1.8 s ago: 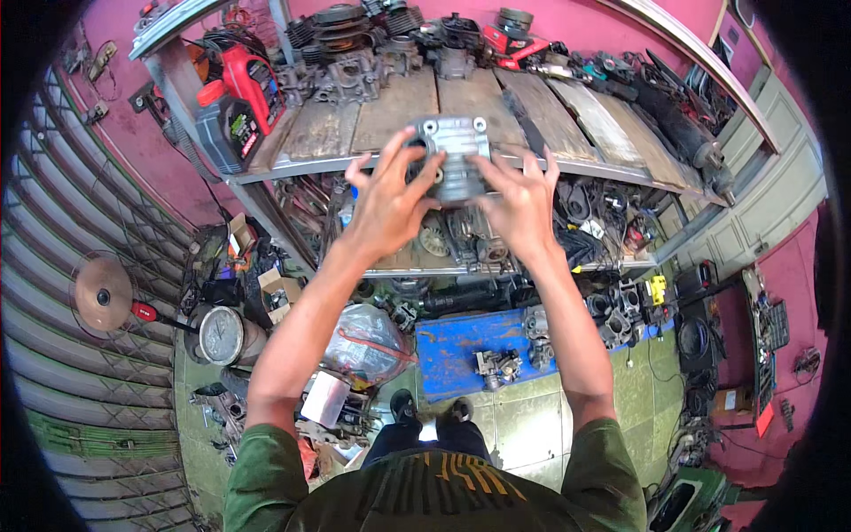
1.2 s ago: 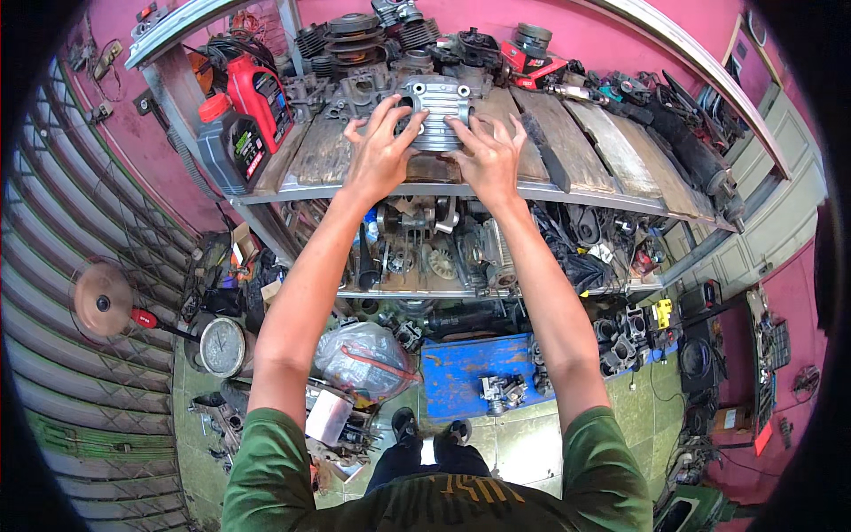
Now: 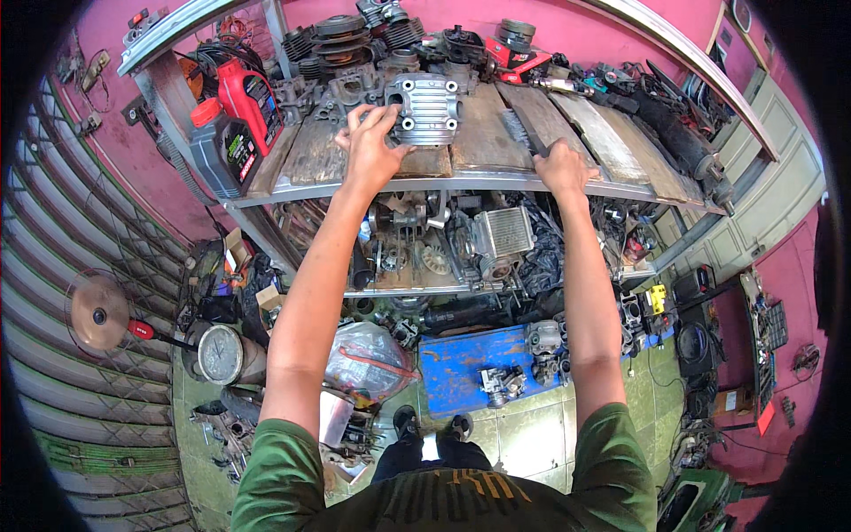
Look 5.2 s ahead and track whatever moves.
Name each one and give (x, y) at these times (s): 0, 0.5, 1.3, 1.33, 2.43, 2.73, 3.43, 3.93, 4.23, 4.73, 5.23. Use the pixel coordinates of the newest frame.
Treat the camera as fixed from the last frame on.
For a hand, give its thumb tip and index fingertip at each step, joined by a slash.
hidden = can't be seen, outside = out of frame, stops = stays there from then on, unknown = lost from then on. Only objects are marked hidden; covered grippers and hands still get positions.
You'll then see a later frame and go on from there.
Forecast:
long dark scrub brush: (529, 137) (525, 137) (429, 147) (430, 151) (440, 106) (436, 137) (452, 168) (479, 147) (469, 187) (486, 163) (463, 167)
right hand: (535, 159)/(556, 152) (532, 160)/(546, 172) (431, 215)/(441, 175) (430, 214)/(441, 174) (438, 173)/(453, 131) (430, 200)/(448, 159) (443, 217)/(462, 183) (450, 204)/(477, 169) (451, 228)/(478, 196) (459, 210)/(490, 181) (448, 224)/(470, 188)

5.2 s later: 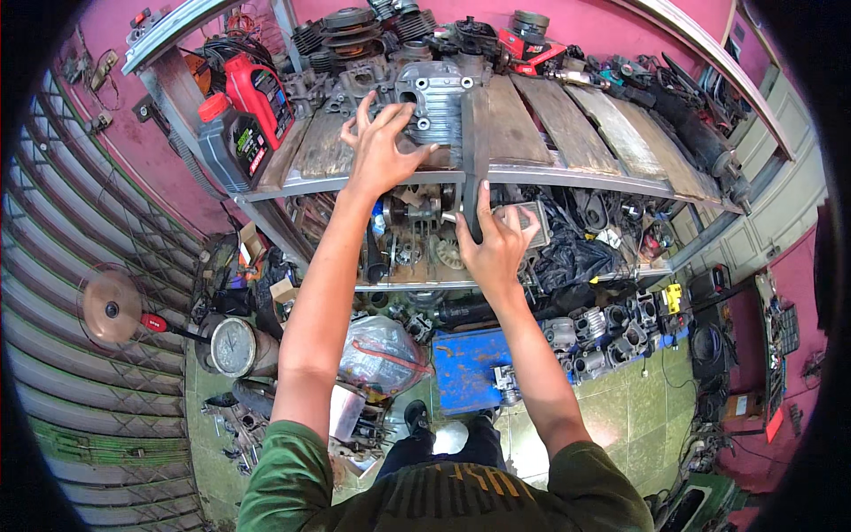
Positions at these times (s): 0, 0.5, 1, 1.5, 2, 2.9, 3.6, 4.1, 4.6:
long dark scrub brush: (476, 160) (480, 187) (468, 183) (463, 144) (429, 99) (446, 97) (469, 82) (484, 112) (485, 147)
left hand: (426, 143)/(414, 108) (439, 147)/(423, 140) (434, 145)/(415, 129) (433, 150)/(419, 140) (434, 147)/(426, 136) (440, 144)/(424, 136) (449, 144)/(425, 135) (443, 146)/(421, 139) (439, 146)/(417, 142)
right hand: (461, 219)/(484, 181) (464, 245)/(486, 210) (458, 239)/(478, 204) (451, 209)/(471, 167) (446, 154)/(450, 110) (455, 150)/(464, 110) (475, 140)/(491, 102) (479, 167)/(501, 131) (469, 186)/(492, 155)

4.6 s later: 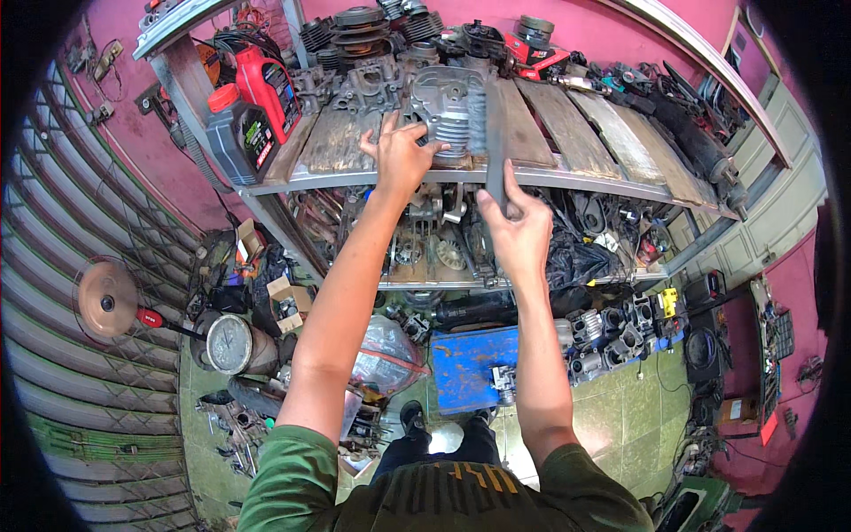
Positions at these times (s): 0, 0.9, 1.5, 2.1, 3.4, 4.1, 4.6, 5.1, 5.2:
silver finned cylinder head: (445, 112) (449, 110) (448, 114) (451, 94) (446, 113) (447, 111) (442, 111) (446, 111) (456, 115)
long dark scrub brush: (496, 146) (498, 129) (494, 135) (511, 126) (493, 119) (493, 118) (483, 127) (429, 171) (437, 174)
left hand: (448, 145)/(426, 140) (450, 142)/(429, 131) (451, 82)/(449, 70) (449, 72)/(449, 69) (448, 128)/(410, 115) (453, 129)/(416, 112) (440, 135)/(419, 109) (415, 149)/(408, 116) (419, 150)/(411, 117)
right hand: (480, 183)/(502, 155) (485, 189)/(507, 152) (485, 193)/(505, 154) (497, 177)/(518, 143) (481, 172)/(502, 134) (483, 174)/(503, 134) (471, 185)/(491, 144) (441, 226)/(449, 181) (440, 233)/(449, 186)

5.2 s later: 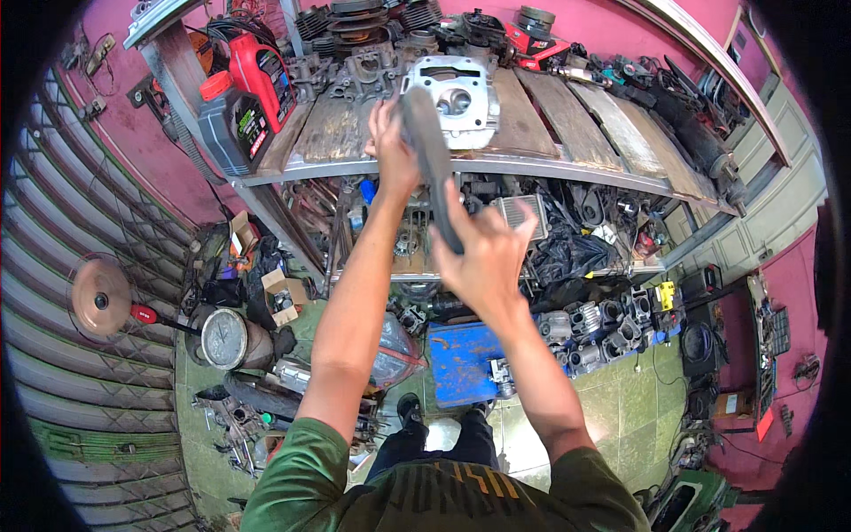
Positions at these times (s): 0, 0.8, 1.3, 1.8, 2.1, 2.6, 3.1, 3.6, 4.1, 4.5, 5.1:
long dark scrub brush: (433, 162) (454, 176) (464, 125) (468, 108) (473, 138) (486, 91) (497, 99) (514, 125) (487, 121) (484, 100) (488, 100)
left hand: (413, 137)/(405, 104) (408, 136)/(415, 101) (418, 137)/(418, 96) (418, 141)/(416, 100) (420, 138)/(417, 99) (424, 135)/(420, 98) (433, 135)/(423, 100) (427, 130)/(420, 97) (435, 121)/(418, 91) (431, 115)/(397, 97) (429, 69)/(432, 58)
right hand: (437, 224)/(446, 175) (451, 235)/(467, 188) (456, 199)/(477, 153) (458, 182)/(476, 135) (464, 208)/(483, 159) (476, 164)/(496, 118) (485, 166)/(506, 122) (500, 186)/(525, 148) (481, 182)/(501, 141) (475, 156)/(493, 120) (475, 153)/(495, 117)

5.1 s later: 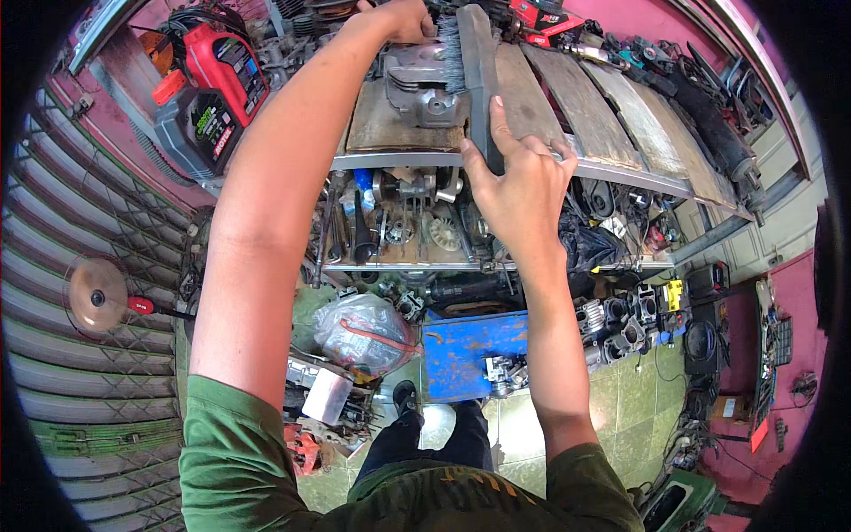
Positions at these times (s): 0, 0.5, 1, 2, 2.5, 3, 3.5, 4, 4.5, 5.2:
silver finned cylinder head: (425, 80) (422, 71) (411, 71) (410, 72) (404, 80) (423, 91) (428, 92) (435, 96) (437, 87) (434, 95)
long dark scrub brush: (481, 82) (478, 108) (474, 111) (462, 102) (457, 135) (400, 91) (386, 137) (420, 176) (460, 108) (461, 171)
left hand: (416, 44)/(420, 31) (418, 30)/(429, 20) (406, 46)/(398, 23) (395, 95)/(365, 80) (399, 120)/(366, 67) (397, 130)/(364, 75) (389, 137)/(370, 84) (402, 136)/(380, 82) (410, 130)/(383, 78) (397, 134)/(376, 83)
right hand: (463, 148)/(490, 104) (463, 177)/(488, 125) (463, 183)/(488, 135) (448, 183)/(476, 123) (447, 215)/(475, 159) (409, 179)/(423, 116) (400, 218)/(403, 155) (425, 252)/(438, 193) (449, 206)/(474, 145) (452, 245)/(480, 187)

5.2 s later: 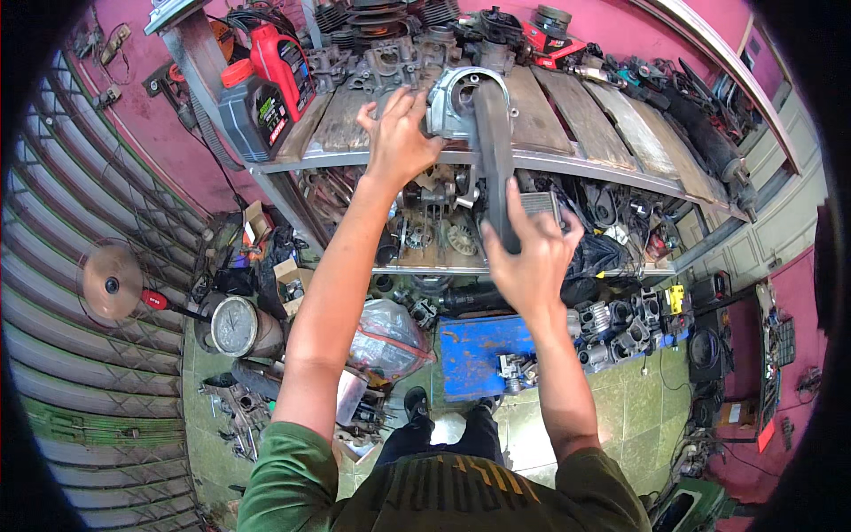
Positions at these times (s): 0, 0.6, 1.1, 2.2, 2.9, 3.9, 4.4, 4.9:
silver finned cylinder head: (469, 105) (472, 101) (476, 96) (475, 112) (477, 106) (485, 97) (472, 85) (470, 83)
long dark scrub brush: (496, 160) (517, 115) (522, 161) (510, 176) (509, 161) (505, 157) (542, 155) (502, 108)
left hand: (438, 135)/(423, 92) (442, 135)/(431, 89) (446, 132)/(433, 88) (451, 146)/(432, 100) (443, 140)/(440, 97) (489, 110)/(452, 83) (458, 105)/(445, 65) (448, 116)/(444, 74)
right hand: (487, 219)/(511, 171) (504, 181)/(530, 139) (501, 213)/(531, 177) (490, 233)/(519, 197) (487, 213)/(514, 179) (491, 206)/(514, 173) (522, 209)/(548, 175) (491, 167)/(512, 124)

